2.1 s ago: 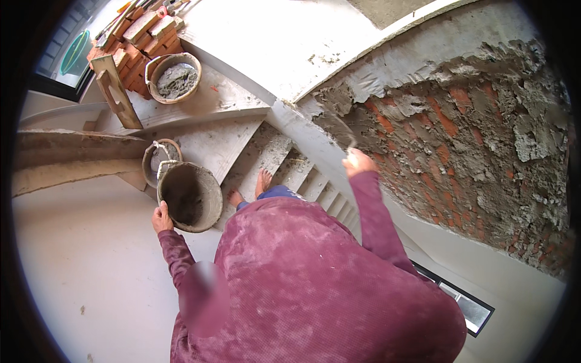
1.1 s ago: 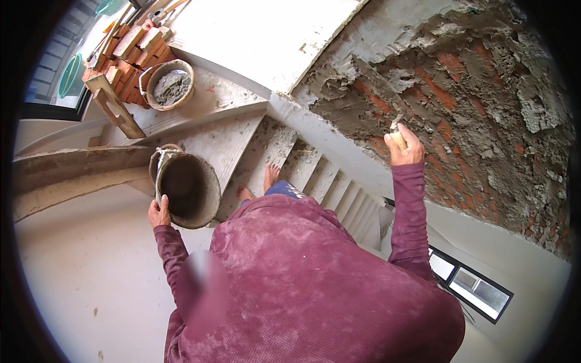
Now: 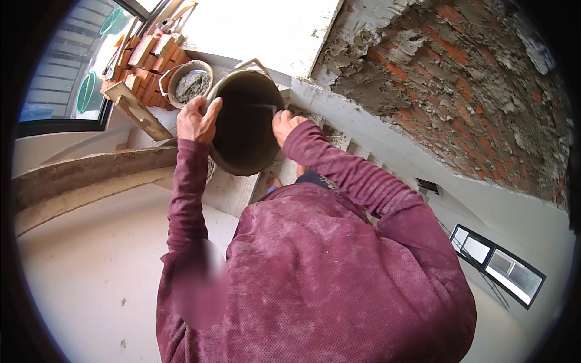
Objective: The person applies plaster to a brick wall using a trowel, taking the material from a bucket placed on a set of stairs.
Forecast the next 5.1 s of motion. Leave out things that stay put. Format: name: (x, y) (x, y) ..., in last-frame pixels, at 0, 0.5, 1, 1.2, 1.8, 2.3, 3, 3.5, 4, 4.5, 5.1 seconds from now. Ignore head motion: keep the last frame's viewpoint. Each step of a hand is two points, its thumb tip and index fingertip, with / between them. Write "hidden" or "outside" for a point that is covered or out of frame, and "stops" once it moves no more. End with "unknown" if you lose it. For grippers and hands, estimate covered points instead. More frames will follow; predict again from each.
grey, nearly empty plaster bucket: (245, 122) (235, 137) (235, 133) (227, 151) (208, 183) (215, 160) (214, 180) (218, 180) (222, 164) (237, 119) (231, 105)
metal trowel with wooden handle: (259, 107) (255, 132) (251, 159) (302, 152) (348, 97) (358, 70) (360, 99) (335, 90) (380, 66) (251, 97) (235, 127)
left hand: (218, 100)/(204, 114) (224, 104)/(210, 111) (195, 132)/(193, 146) (193, 162)/(196, 173) (178, 196)/(181, 209) (185, 171)/(188, 182) (192, 194)/(190, 202) (193, 194)/(192, 203) (189, 162)/(188, 174) (203, 93)/(196, 100) (188, 72)/(175, 87)
right hand: (282, 132)/(286, 119) (273, 140)/(278, 133) (286, 183)/(278, 170) (327, 161)/(320, 157) (348, 117)/(352, 108) (367, 103)/(375, 94) (367, 118)/(372, 108) (350, 111)/(354, 103) (381, 100)/(389, 90) (273, 125)/(271, 113) (264, 141)/(265, 133)

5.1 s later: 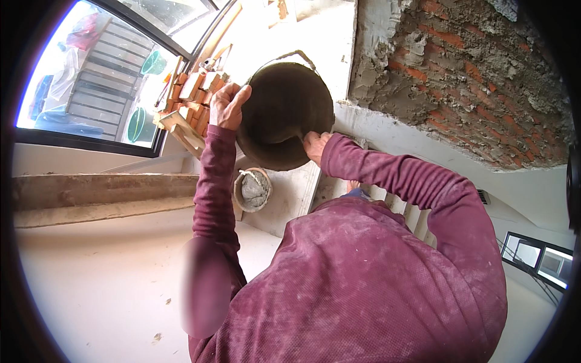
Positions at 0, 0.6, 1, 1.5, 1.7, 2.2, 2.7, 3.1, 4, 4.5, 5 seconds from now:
grey, nearly empty plaster bucket: (285, 116) (316, 135) (325, 135) (277, 176) (263, 192) (276, 165) (291, 144) (277, 145) (217, 186) (190, 214) (184, 216)
metal trowel with wooden handle: (289, 138) (319, 157) (320, 156) (418, 79) (420, 75) (440, 59) (322, 128) (290, 145) (225, 164) (208, 220) (179, 220)
left hand: (247, 90)/(236, 103) (314, 113)/(299, 121) (288, 128)/(285, 140) (248, 179)/(250, 190) (236, 194)/(240, 205) (247, 170)/(250, 180) (254, 127)/(252, 140) (241, 122)/(236, 138) (179, 182)/(185, 193) (158, 220)/(163, 228) (156, 226)/(162, 231)
right hand: (315, 148)/(315, 142) (328, 170)/(327, 161) (351, 178)/(346, 168) (455, 98)/(451, 103) (451, 103)/(451, 94) (459, 88)/(463, 77) (359, 151)/(351, 135) (324, 160)/(314, 146) (259, 175)/(253, 166) (233, 218)/(228, 214) (210, 217)/(195, 211)

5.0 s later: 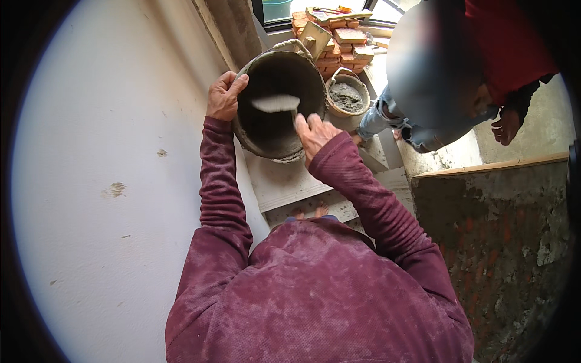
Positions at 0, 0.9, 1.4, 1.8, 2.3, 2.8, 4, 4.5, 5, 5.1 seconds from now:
grey, nearly empty plaster bucket: (279, 105) (254, 96) (260, 116) (294, 97) (359, 141) (342, 154) (320, 161) (294, 158) (328, 140) (315, 134)
metal trowel with wooden handle: (281, 104) (268, 115) (283, 117) (296, 119) (322, 144) (406, 215) (493, 217) (503, 215) (367, 259) (369, 262)
left hand: (245, 77)/(241, 87) (238, 73)/(230, 86) (259, 87)/(251, 93) (259, 79)/(260, 79) (303, 108)/(295, 117) (297, 131)/(287, 139) (282, 145)/(273, 152) (269, 152)/(260, 158) (286, 150)/(281, 149) (275, 149)/(272, 150)
right hand: (309, 140)/(304, 119) (286, 134)/(287, 125) (300, 135)/(293, 124) (288, 139)/(288, 136) (336, 183)/(335, 166) (418, 245)/(416, 235) (478, 242)/(486, 236) (488, 245)/(495, 239) (365, 273)/(366, 276) (365, 275)/(367, 278)

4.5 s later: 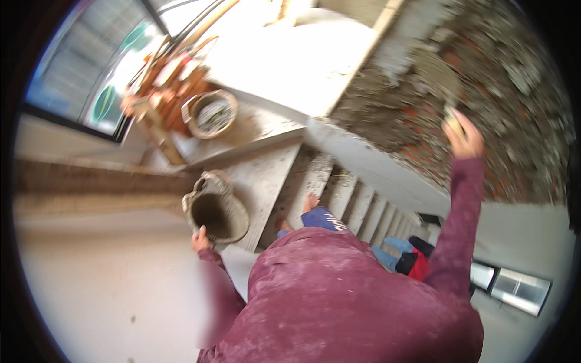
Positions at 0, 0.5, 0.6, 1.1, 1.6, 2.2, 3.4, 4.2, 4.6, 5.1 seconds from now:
grey, nearly empty plaster bucket: (218, 216) (222, 183) (212, 186) (223, 228) (244, 237) (240, 200) (240, 200) (239, 223) (240, 222) (216, 203)
metal trowel with wooden handle: (441, 83) (364, 215) (369, 213) (345, 187) (337, 196) (328, 191) (341, 196) (283, 163) (285, 168) (276, 169)
full plaster bucket with white rope handle: (214, 184) (214, 184) (214, 184) (214, 184) (214, 184) (217, 134) (246, 161) (272, 168) stops
left hand: (206, 221)/(205, 231) (209, 215)/(209, 213) (204, 220)/(205, 219) (236, 248)/(237, 248) (248, 256)/(253, 257) (212, 167)/(216, 172) (231, 168)/(234, 173) (239, 217)/(234, 217) (238, 212)/(234, 212) (208, 199)/(205, 201)
right hand: (451, 132)/(455, 117) (372, 227)/(375, 229) (376, 227)/(380, 227) (358, 200)/(363, 197) (350, 206)/(354, 202) (338, 206)/(343, 203) (346, 216)/(350, 214) (291, 176)/(295, 171) (289, 177)/(294, 174) (287, 172)/(287, 177)

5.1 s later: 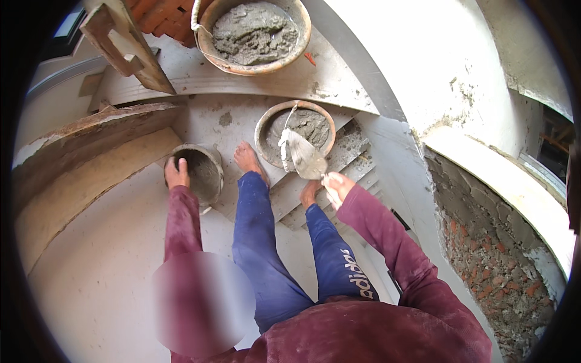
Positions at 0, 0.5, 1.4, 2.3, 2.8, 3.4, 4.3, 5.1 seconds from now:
metal trowel with wooden handle: (309, 159) (333, 153) (313, 166) (306, 153) (298, 159) (318, 155) (287, 156) (261, 114)
full plaster bucket with white rope handle: (294, 133) (294, 133) (294, 133) (294, 133) (294, 133) (289, 134) (254, 140) (238, 134)
left hand: (184, 162)/(178, 159) (272, 167)/(264, 153) (222, 134)/(224, 128) (203, 132)/(212, 123) (216, 126)/(226, 121) (267, 118)/(259, 109) (244, 136)/(247, 144) (208, 182)/(202, 174)
right hand: (326, 176)/(321, 180) (346, 172)/(351, 166) (332, 188)/(331, 187) (333, 162)/(324, 174) (307, 173)/(305, 182) (331, 176)/(340, 171) (303, 190)/(305, 176) (299, 161)/(291, 137)

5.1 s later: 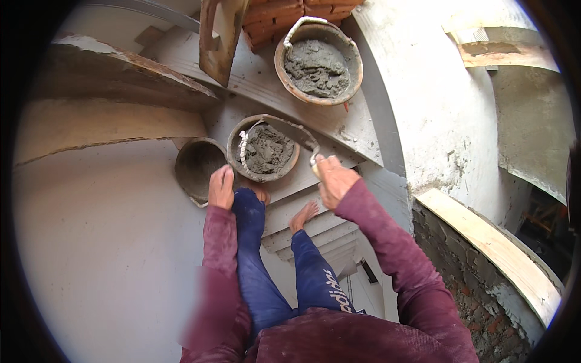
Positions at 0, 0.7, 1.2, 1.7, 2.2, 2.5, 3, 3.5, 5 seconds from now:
metal trowel with wooden handle: (300, 136) (324, 77) (331, 77) (331, 77) (331, 77) (331, 77) hidden hidden hidden
left hand: (231, 177)/(227, 168) (245, 244)/(241, 234) (297, 304)/(291, 277) (322, 262)/(328, 245) (266, 213)/(264, 205) (238, 170)/(236, 177) (440, 34)/(421, 27) outside (546, 146)/(542, 143)
right hand: (323, 181)/(322, 161) (325, 54)/(325, 48) (333, 276)/(336, 271) (342, 237)/(341, 230) (416, 209)/(420, 187) (449, 171)/(447, 153) (451, 168)/(446, 169) (479, 134)/(470, 130) (492, 231)/(484, 232)

